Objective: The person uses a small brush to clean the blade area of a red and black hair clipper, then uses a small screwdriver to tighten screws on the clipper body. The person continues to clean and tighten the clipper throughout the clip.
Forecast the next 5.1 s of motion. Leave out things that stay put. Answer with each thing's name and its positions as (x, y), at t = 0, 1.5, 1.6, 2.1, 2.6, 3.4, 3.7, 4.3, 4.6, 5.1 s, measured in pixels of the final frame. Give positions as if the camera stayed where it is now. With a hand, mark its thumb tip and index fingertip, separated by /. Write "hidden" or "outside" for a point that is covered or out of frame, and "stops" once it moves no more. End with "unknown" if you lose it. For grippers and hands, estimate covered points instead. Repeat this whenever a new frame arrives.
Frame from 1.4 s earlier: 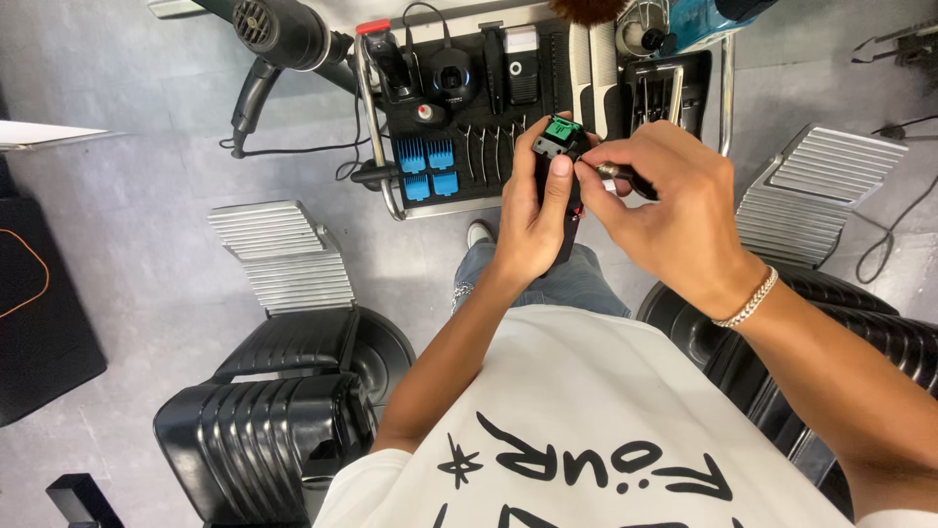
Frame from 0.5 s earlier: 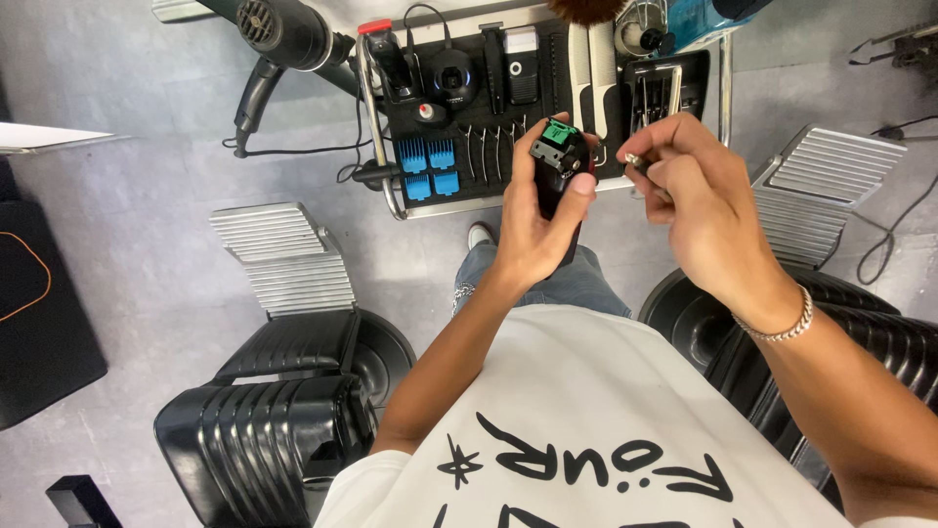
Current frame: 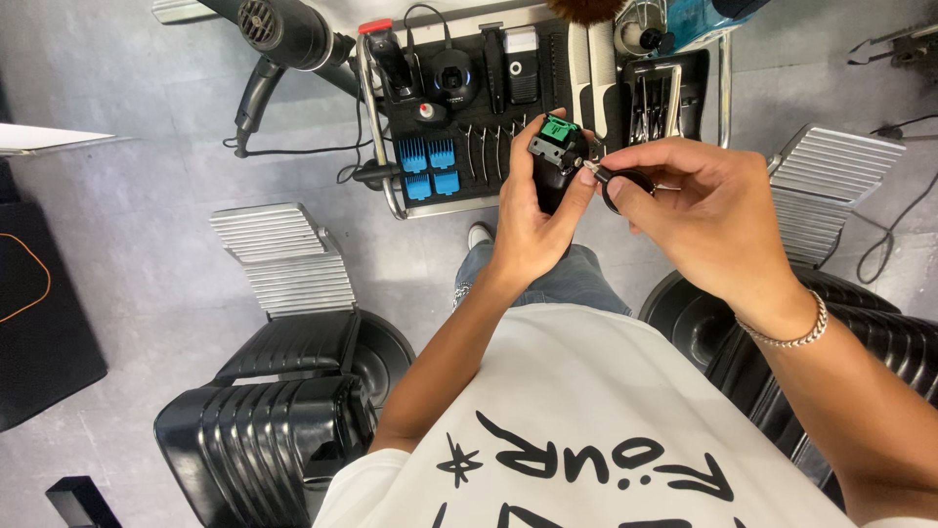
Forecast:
red and black hair clipper: (557, 173) (569, 191) (568, 191) (571, 192) (575, 195) (577, 199) (579, 196) (575, 203) stops
small round-handled screwdriver: (623, 180) (650, 185) (648, 191) (651, 190) (649, 202) (653, 201) (657, 193) (692, 162) (684, 156) (657, 195)
left hand: (589, 172)/(556, 111) (554, 156)/(561, 116) (545, 153)/(561, 117) (555, 150)/(568, 117) (563, 149)/(566, 118) (564, 154)/(572, 127) (567, 157)/(566, 120) (547, 150)/(582, 126) (550, 158)/(580, 122) (543, 157)/(570, 125)
right hand: (616, 187)/(610, 164) (587, 176)/(602, 154) (584, 170)/(592, 151) (590, 167)/(599, 153) (593, 169)/(607, 155) (594, 170)/(612, 158) (590, 174)/(607, 168) (649, 151)/(636, 140) (677, 180)/(658, 153) (583, 176)/(596, 152)

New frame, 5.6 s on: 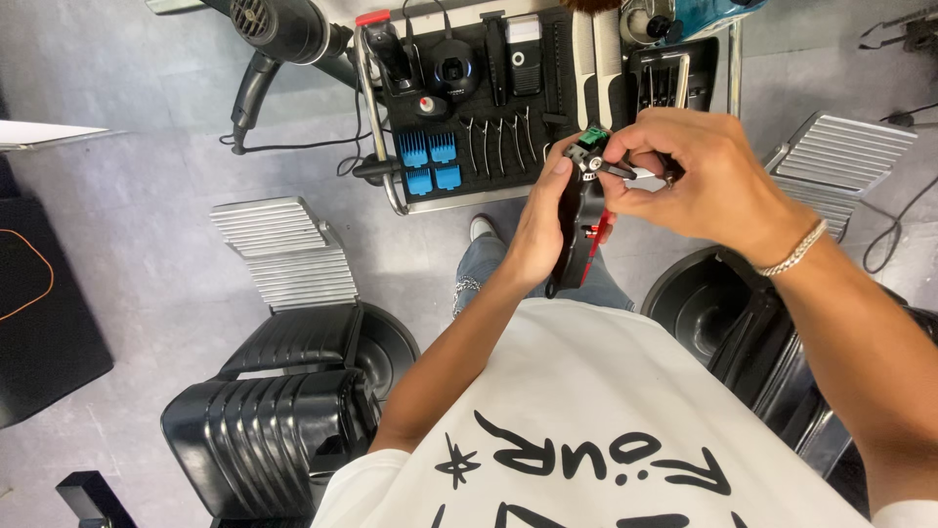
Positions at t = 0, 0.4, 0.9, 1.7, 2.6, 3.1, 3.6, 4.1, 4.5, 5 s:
red and black hair clipper: (586, 213) (590, 223) (556, 199) (525, 189) (552, 200) (580, 232) (577, 242) stops
small round-handled screwdriver: (668, 169) (666, 173) (637, 140) (593, 165) (627, 133) (640, 221) (639, 237) (636, 231) (615, 237) (623, 242)
black clipper taper lever: (617, 170) (626, 179) (583, 149) (533, 158) (563, 159) (606, 190) stops
left hand: (560, 157)/(598, 138) (586, 166)/(616, 161) (549, 143)/(580, 137) (507, 153)/(525, 137) (538, 163)/(542, 131) (576, 202)/(578, 150) (574, 210)/(571, 163) stops
right hand: (608, 179)/(616, 155) (627, 205)/(633, 173) (607, 149)/(604, 133) (576, 160)/(574, 158) (625, 144)/(617, 122) (631, 225)/(643, 210) (625, 234)/(641, 218) (631, 247)/(648, 185) (636, 249)/(617, 227) (632, 256)/(637, 232)

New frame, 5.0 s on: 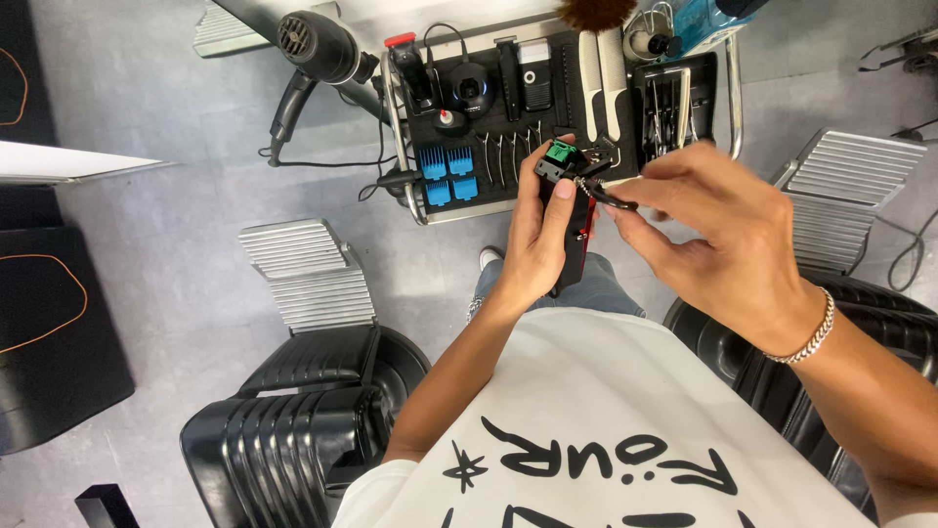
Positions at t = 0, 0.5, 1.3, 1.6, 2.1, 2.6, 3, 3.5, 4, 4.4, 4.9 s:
red and black hair clipper: (573, 214) (575, 216) (575, 215) (569, 210) (566, 209) (564, 209) (562, 208) (564, 204) (565, 206) (563, 202) (561, 199)
small round-handled screwdriver: (611, 197) (615, 191) (617, 181) (614, 196) (633, 200) (617, 203) (619, 203) (606, 200) (670, 198) (644, 199) (656, 189)
right hand: (621, 211)/(623, 185) (623, 212)/(633, 156) (618, 212)/(610, 189) (634, 217)/(609, 197) (634, 202)/(627, 191) (623, 202)/(620, 199) (625, 197)/(621, 202) (624, 212)/(621, 195) (675, 207)/(668, 203) (600, 184)/(592, 205) (597, 185)/(593, 191)

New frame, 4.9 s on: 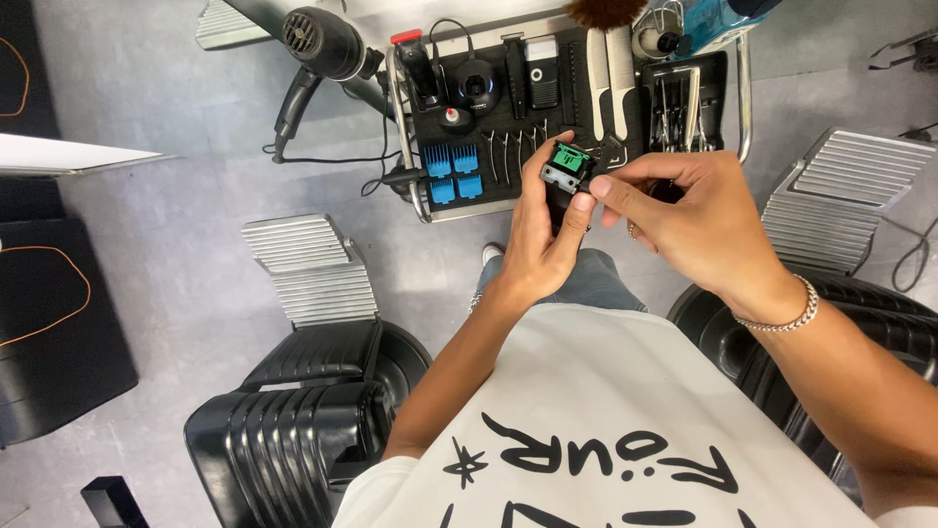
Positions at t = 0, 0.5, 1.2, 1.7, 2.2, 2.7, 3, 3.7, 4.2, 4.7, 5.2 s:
red and black hair clipper: (566, 201) (565, 188) (517, 178) (514, 183) (514, 185) (526, 187) (527, 189) (544, 191) (579, 249) (617, 281) (619, 284)
small round-handled screwdriver: (663, 192) (687, 172) hidden hidden hidden (615, 79) (609, 78) (616, 85) (616, 85) (616, 85) hidden
small black cleaning brush: hidden hidden (580, 104) (580, 104) (580, 104) (580, 104) (580, 104) (580, 104) (657, 223) (701, 296) (688, 296)
black clipper taper lever: (599, 172) (618, 155) (594, 138) (594, 127) (600, 125) (596, 125) hidden hidden hidden hidden hidden
left hand: (588, 193)/(558, 135) (583, 180)/(553, 132) (516, 155)/(495, 122) (511, 161)/(490, 131) (511, 163)/(492, 131) (544, 188)/(511, 134) (552, 195)/(520, 135) (563, 194)/(534, 127) (601, 250)/(577, 195) (639, 293)/(613, 245) (639, 299)/(618, 252)
right hand: (603, 188)/(599, 193) (620, 180)/(614, 178) (595, 126)/(593, 130) (594, 125)/(594, 135) (610, 115)/(609, 120) (610, 84)/(612, 77) (603, 87)/(609, 83) (577, 150)/(586, 144) (646, 233)/(647, 214) (681, 294)/(695, 285) (672, 297)/(687, 286)

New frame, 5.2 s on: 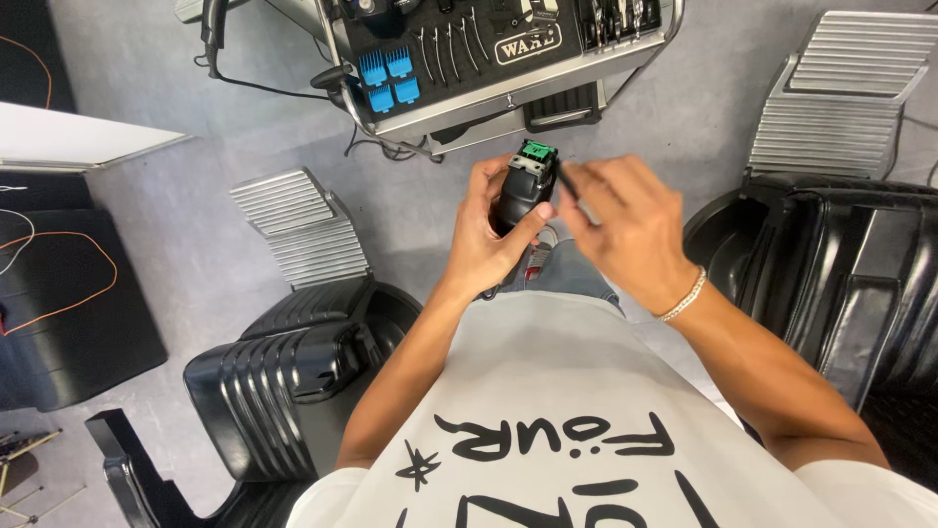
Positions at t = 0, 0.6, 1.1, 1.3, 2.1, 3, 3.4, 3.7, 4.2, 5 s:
red and black hair clipper: (525, 195) (517, 194) (525, 191) (523, 188) (518, 176) (516, 186) (522, 187) (515, 181) stops
small black cleaning brush: (569, 183) (577, 174) (582, 168) (556, 193) (568, 178) (568, 179) (562, 172) (583, 165) (542, 194) (569, 164)
left hand: (548, 209)/(521, 160) (535, 204)/(518, 160) (548, 213)/(518, 146) (545, 208)/(519, 142) (536, 188)/(508, 134) (539, 190)/(503, 145) (534, 194)/(516, 146) (538, 189)/(502, 139) (543, 197)/(502, 134) (540, 195)/(491, 138)
right hand: (564, 193)/(568, 172) (570, 189)/(572, 171) (577, 182)/(582, 167) (562, 191)/(563, 175) (571, 186)/(568, 163) (577, 183)/(574, 170) (577, 177)/(577, 163) (579, 178)/(581, 162) (549, 193)/(557, 183) (564, 170)/(566, 150)

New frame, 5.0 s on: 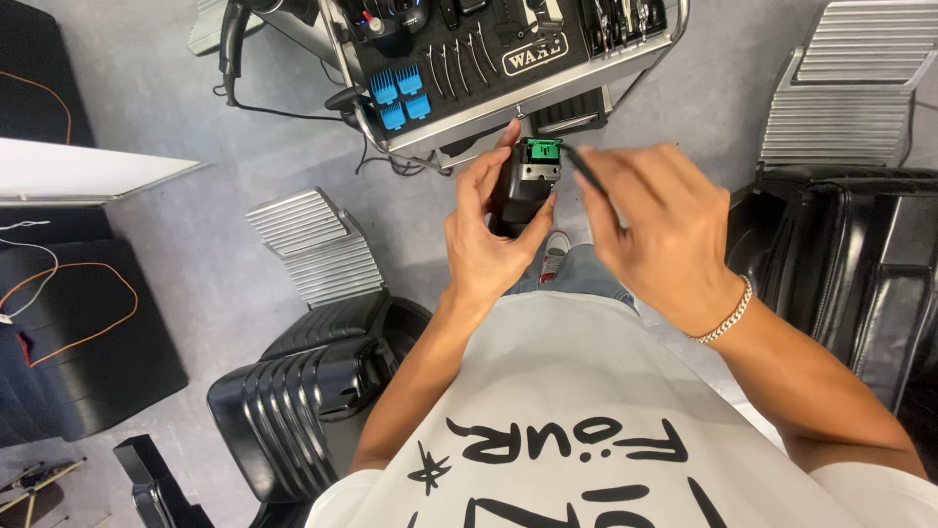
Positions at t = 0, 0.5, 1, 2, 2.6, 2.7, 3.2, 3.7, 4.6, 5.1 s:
small black cleaning brush: (583, 169) (551, 190) (568, 183) (615, 181) (592, 214) (592, 211) (591, 232) (605, 201) (593, 162) hidden
left hand: (553, 200)/(502, 147) (544, 197)/(506, 161) (534, 195)/(503, 158) (550, 204)/(480, 155) (553, 199)/(491, 162) (552, 198)/(493, 163) (547, 203)/(507, 193) (543, 199)/(504, 194) (561, 209)/(511, 137) (553, 207)/(523, 142)
right hand: (578, 175)/(580, 155) (564, 192)/(558, 171) (570, 189)/(567, 168) (635, 189)/(640, 171) (599, 203)/(596, 191) (598, 211)/(596, 189) (631, 213)/(588, 201) (639, 211)/(608, 193) (586, 168)/(593, 155) (589, 193)/(572, 164)

